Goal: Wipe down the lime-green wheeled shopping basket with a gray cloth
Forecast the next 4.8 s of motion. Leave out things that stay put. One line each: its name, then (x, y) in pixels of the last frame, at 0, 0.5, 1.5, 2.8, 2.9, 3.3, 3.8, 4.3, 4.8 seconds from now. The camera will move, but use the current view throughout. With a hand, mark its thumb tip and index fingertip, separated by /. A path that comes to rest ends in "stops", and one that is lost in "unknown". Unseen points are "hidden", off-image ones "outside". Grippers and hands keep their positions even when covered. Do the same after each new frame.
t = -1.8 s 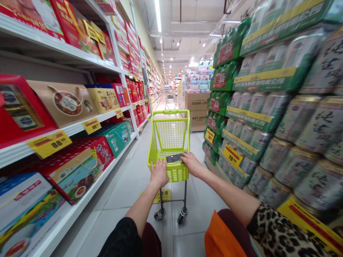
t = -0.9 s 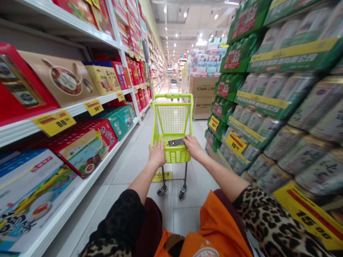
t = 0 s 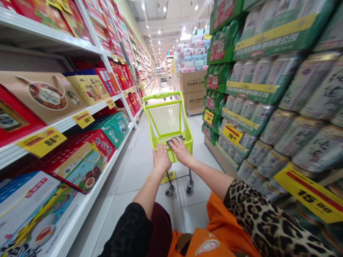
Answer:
lime-green wheeled shopping basket: (168, 128) (167, 128) (165, 128) (162, 129) (161, 130) (160, 130) (162, 130) stops
gray cloth: (170, 142) (175, 139) (180, 136) (176, 137) (166, 141) (185, 136) (172, 139) (162, 143) (177, 137)
left hand: (168, 159)/(164, 144) (168, 160)/(165, 145) (169, 159)/(166, 144) (162, 158)/(159, 145) (162, 159)/(159, 145) (158, 160)/(155, 147) (158, 161)/(156, 147) (161, 160)/(158, 147) (161, 158)/(158, 145)
right hand: (175, 148)/(169, 143) (177, 147)/(172, 139) (184, 143)/(179, 137) (179, 143)/(173, 138) (170, 147)/(164, 142) (189, 140)/(182, 135) (178, 145)/(170, 141) (165, 151)/(159, 146) (181, 143)/(174, 138)

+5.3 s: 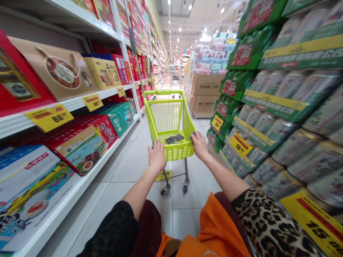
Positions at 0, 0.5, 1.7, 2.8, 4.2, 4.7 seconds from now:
gray cloth: (192, 136) (170, 140) (177, 138) (188, 136) (188, 138) (193, 138)
left hand: (162, 157)/(162, 143) (164, 156)/(162, 143) (163, 157)/(163, 143) (161, 156)/(161, 142) (167, 159)/(167, 144) (188, 162)/(188, 145)
right hand: (195, 141)/(189, 135) (173, 148)/(167, 142) (178, 146)/(173, 140) (189, 143)/(183, 137) (191, 144)/(185, 138) (197, 144)/(190, 139)

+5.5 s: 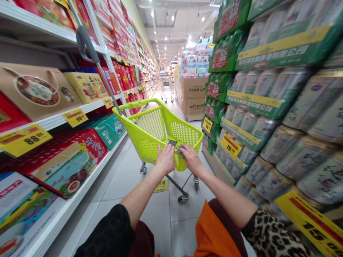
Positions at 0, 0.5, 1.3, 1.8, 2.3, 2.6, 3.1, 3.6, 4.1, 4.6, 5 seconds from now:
lime-green wheeled shopping basket: (161, 135) (161, 136) (157, 136) (153, 138) (154, 140) (153, 140) (151, 141) (149, 142) (151, 141) (148, 142) (148, 142)
gray cloth: (181, 149) (197, 145) (193, 142) (192, 142) (179, 139) (187, 138) (180, 138) (163, 139) (155, 137) (147, 138) (141, 137)
left hand: (174, 160)/(175, 146) (175, 155)/(179, 142) (165, 152)/(166, 139) (158, 153)/(159, 138) (161, 153)/(162, 139) (158, 153)/(158, 138) (151, 154)/(151, 138) (144, 152)/(142, 137) (138, 151)/(139, 137) (126, 151)/(124, 136) (119, 152)/(112, 135)
right hand: (184, 155)/(178, 150) (202, 150)/(195, 144) (198, 149)/(191, 140) (198, 149)/(190, 141) (180, 146)/(174, 140) (187, 145)/(181, 139) (184, 146)/(177, 138) (167, 147)/(160, 140) (158, 145)/(152, 138) (151, 145)/(144, 138) (144, 144)/(137, 138)

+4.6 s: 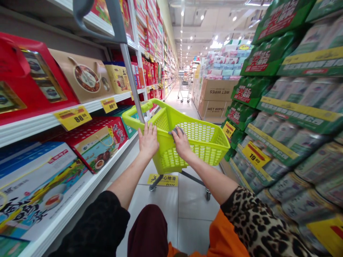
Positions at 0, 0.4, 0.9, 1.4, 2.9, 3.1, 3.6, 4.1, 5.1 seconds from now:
gray cloth: (175, 131) (170, 130) (150, 121) (178, 132) (214, 143) (208, 142) (203, 140) (208, 141) (190, 138)
left hand: (157, 141)/(156, 126) (151, 140)/(148, 124) (146, 135)/(145, 123) (160, 140)/(164, 129) (201, 155)/(204, 144) (193, 153)/(197, 141) (186, 151)/(189, 139) (181, 150)/(184, 138) (179, 151)/(180, 137)
right hand: (178, 139)/(172, 131) (172, 137)/(166, 130) (148, 128)/(144, 122) (180, 141)/(174, 135) (215, 152)/(208, 144) (211, 151)/(204, 144) (203, 149)/(197, 141) (210, 149)/(204, 142) (190, 147)/(184, 139)

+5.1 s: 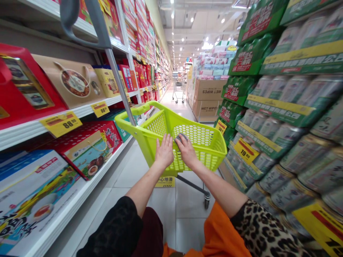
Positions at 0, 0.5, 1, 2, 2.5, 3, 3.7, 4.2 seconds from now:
lime-green wheeled shopping basket: (171, 137) (171, 137) (171, 136) (170, 140) (175, 141) (171, 143) (171, 148) (166, 143)
gray cloth: (180, 138) (178, 137) (184, 138) (149, 131) (145, 154) (130, 135) (124, 121) (103, 64)
left hand: (170, 151)/(171, 137) (165, 150)/(166, 136) (156, 147)/(157, 133) (146, 159)/(142, 145) (134, 171)/(127, 156) (132, 171)/(125, 155) (127, 148)/(121, 132) (133, 126)/(124, 109)
right hand: (181, 147)/(175, 140) (181, 146)/(174, 138) (189, 147)/(181, 138) (151, 140)/(144, 135) (147, 163)/(142, 162) (133, 148)/(127, 145) (129, 132)/(121, 129) (113, 84)/(99, 77)

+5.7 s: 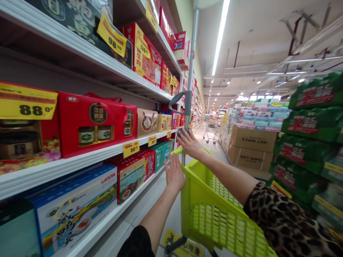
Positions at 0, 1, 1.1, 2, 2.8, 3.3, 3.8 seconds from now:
lime-green wheeled shopping basket: (220, 203) (226, 203) (226, 203) (227, 198) (230, 200) (225, 198) (226, 200)
gray cloth: (181, 133) (179, 159) (179, 164) (181, 197) (185, 214) (192, 194) (197, 187)
left hand: (181, 173)/(176, 156) (172, 189)/(168, 170) (172, 193)/(168, 173) (175, 224)/(173, 200) (180, 238)/(178, 212) (190, 233)/(185, 206) (198, 241)/(193, 212)
right hand: (182, 144)/(176, 137) (180, 173)/(173, 166) (180, 177)/(173, 170) (182, 212)/(175, 205) (187, 229)/(181, 225) (198, 207)/(189, 199) (201, 200)/(192, 192)

